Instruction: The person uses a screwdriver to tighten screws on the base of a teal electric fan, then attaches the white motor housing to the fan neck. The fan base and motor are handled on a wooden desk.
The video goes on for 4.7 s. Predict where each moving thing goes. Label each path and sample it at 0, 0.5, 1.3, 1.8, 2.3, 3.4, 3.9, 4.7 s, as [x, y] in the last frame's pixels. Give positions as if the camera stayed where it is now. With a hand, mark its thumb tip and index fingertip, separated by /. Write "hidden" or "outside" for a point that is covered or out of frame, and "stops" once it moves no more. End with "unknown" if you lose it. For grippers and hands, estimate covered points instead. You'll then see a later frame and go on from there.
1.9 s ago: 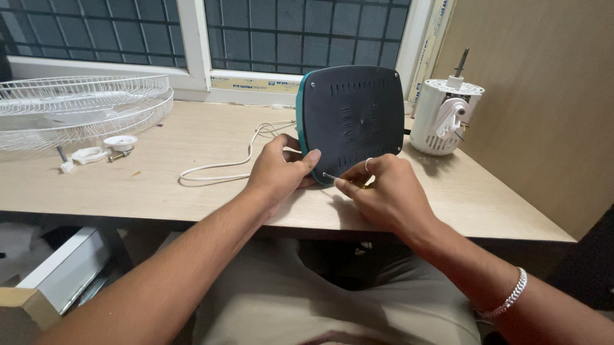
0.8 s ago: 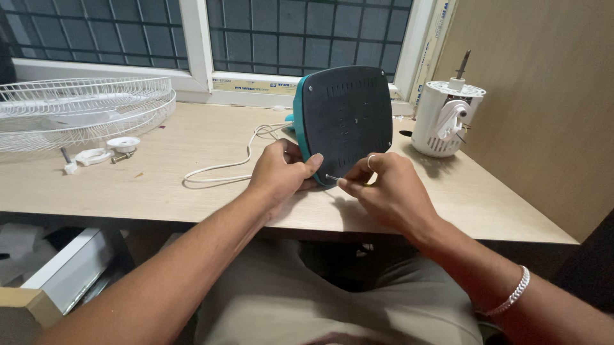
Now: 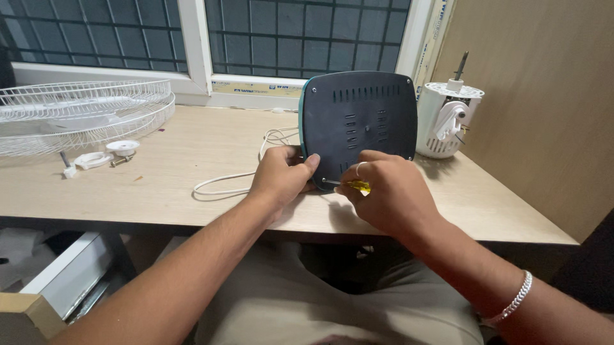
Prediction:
teal fan base with neck: [360, 127] [357, 127] [364, 129] [363, 129] [365, 130] [368, 108] [357, 101] [326, 100]
yellow-handled screwdriver: [355, 185] [333, 185] [366, 164] [431, 163] hidden hidden [434, 189] [434, 189]
left hand: [317, 156]/[316, 161] [316, 160]/[314, 162] [314, 161]/[311, 165] [313, 155]/[312, 160] [328, 156]/[317, 162] [314, 151]/[310, 126] [301, 141]/[291, 115] [254, 110]/[268, 76]
right hand: [343, 190]/[343, 182] [337, 190]/[342, 187] [370, 171]/[375, 169] [424, 169]/[434, 170] [418, 149]/[422, 143] [449, 113]/[417, 117] [427, 115]/[426, 90] [397, 81]/[394, 66]

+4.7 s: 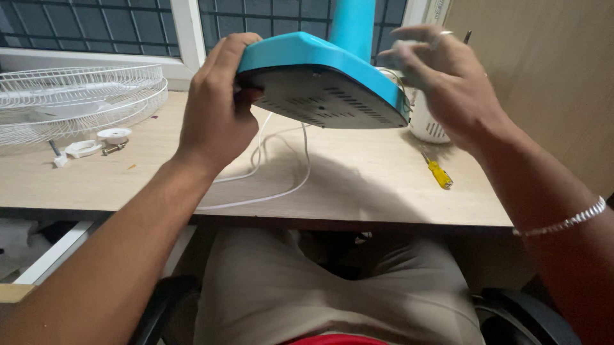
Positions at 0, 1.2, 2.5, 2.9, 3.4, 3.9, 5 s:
teal fan base with neck: [326, 77] [310, 92] [149, 21] [93, 14] [6, 2] [190, 19] [216, 57]
white power cord: [273, 182] [275, 190] [374, 154] [348, 153] [327, 85] [310, 136] [295, 130]
left hand: [251, 89]/[263, 50] [228, 81]/[245, 39] [39, 18]/[31, 16] [31, 26]/[24, 31] [71, 25]/[69, 34] [87, 17]/[88, 31] [175, 80]/[180, 44]
right hand: [402, 56]/[399, 40] [405, 1]/[405, 6] [365, 89]/[380, 76] [368, 136]/[375, 136] [372, 56]/[381, 24] [276, 52]/[276, 56] [343, 106]/[338, 110]

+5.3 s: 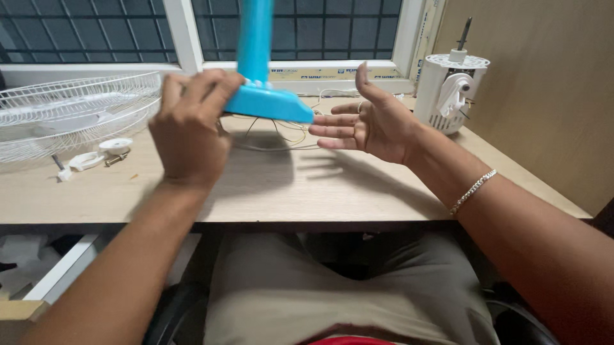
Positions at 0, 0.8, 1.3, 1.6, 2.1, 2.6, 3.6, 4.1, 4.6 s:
teal fan base with neck: [259, 94] [370, 70] [396, 73] [369, 74] [314, 75] [295, 87] [281, 93] [237, 96] [233, 100]
white power cord: [288, 132] [320, 126] [291, 103] [257, 94] [256, 115] stops
left hand: [219, 91]/[237, 78] [313, 128]/[307, 118] [305, 135]/[315, 134] [259, 126]/[269, 121] [248, 57]/[303, 85] [243, 56]/[293, 80] [273, 124]/[262, 89] [226, 126]/[206, 98] [320, 115]/[305, 104]
right hand: [361, 70]/[338, 107] [408, 73]/[374, 92] [426, 82]/[385, 100] [394, 87]/[365, 101] [330, 97]/[313, 115] [307, 115]/[290, 124] [275, 127]/[270, 139] [415, 39]/[410, 44] [500, 55]/[476, 72]

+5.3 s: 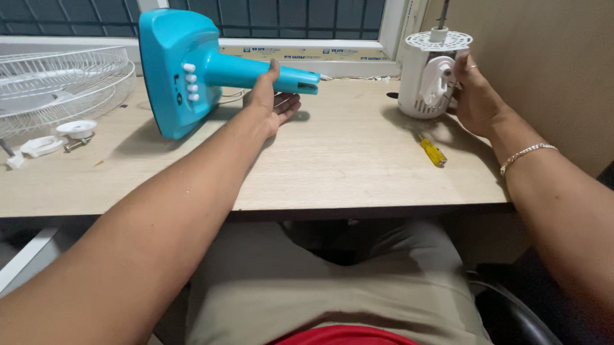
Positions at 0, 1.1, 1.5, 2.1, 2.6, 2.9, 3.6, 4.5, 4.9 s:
teal fan base with neck: [200, 73] [193, 72] [198, 71] [195, 73] [186, 72] [188, 74] [201, 74] [189, 75] [193, 76]
white fan motor housing: [432, 75] [429, 76] [429, 78] [399, 76] [375, 79] [370, 78] [373, 99] [377, 104] [378, 104]
left hand: [276, 64]/[281, 84] [283, 58]/[287, 78] [293, 59]/[292, 76] [288, 56]/[290, 69] [273, 43]/[304, 54] [276, 48]/[302, 61] [291, 64]/[304, 81] [282, 64]/[282, 75] [285, 74]/[286, 84]
right hand: [463, 57]/[446, 49] [411, 106]/[433, 65] [404, 98]/[443, 69] [384, 88]/[398, 82] [359, 94]/[384, 90] [352, 93]/[385, 85] [350, 105]/[378, 90] [334, 106]/[334, 76] [332, 107]/[334, 80]

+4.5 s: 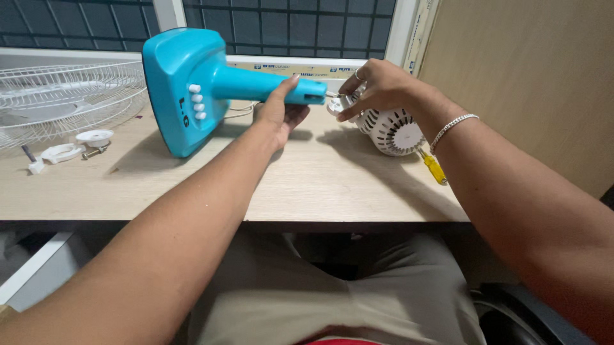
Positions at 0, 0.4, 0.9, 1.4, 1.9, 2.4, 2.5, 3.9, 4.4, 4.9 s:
teal fan base with neck: [206, 86] [210, 87] [213, 90] [215, 89] [217, 90] [219, 90] [219, 89] [210, 89] [216, 90] [216, 91]
left hand: [296, 79]/[294, 89] [299, 89]/[298, 98] [303, 89]/[306, 100] [305, 85]/[307, 100] [307, 86]/[309, 100] [310, 88]/[311, 99] [310, 88]/[311, 100] [299, 84]/[299, 96] [301, 84]/[301, 97] [302, 85]/[304, 96]
right hand: [344, 121]/[346, 92] [342, 122]/[345, 96] [340, 120]/[342, 97] [348, 125]/[345, 94] [348, 121]/[347, 93] [346, 124]/[343, 79] [344, 125]/[342, 81] [349, 117]/[347, 103] [340, 120]/[337, 101] [340, 125]/[331, 80]

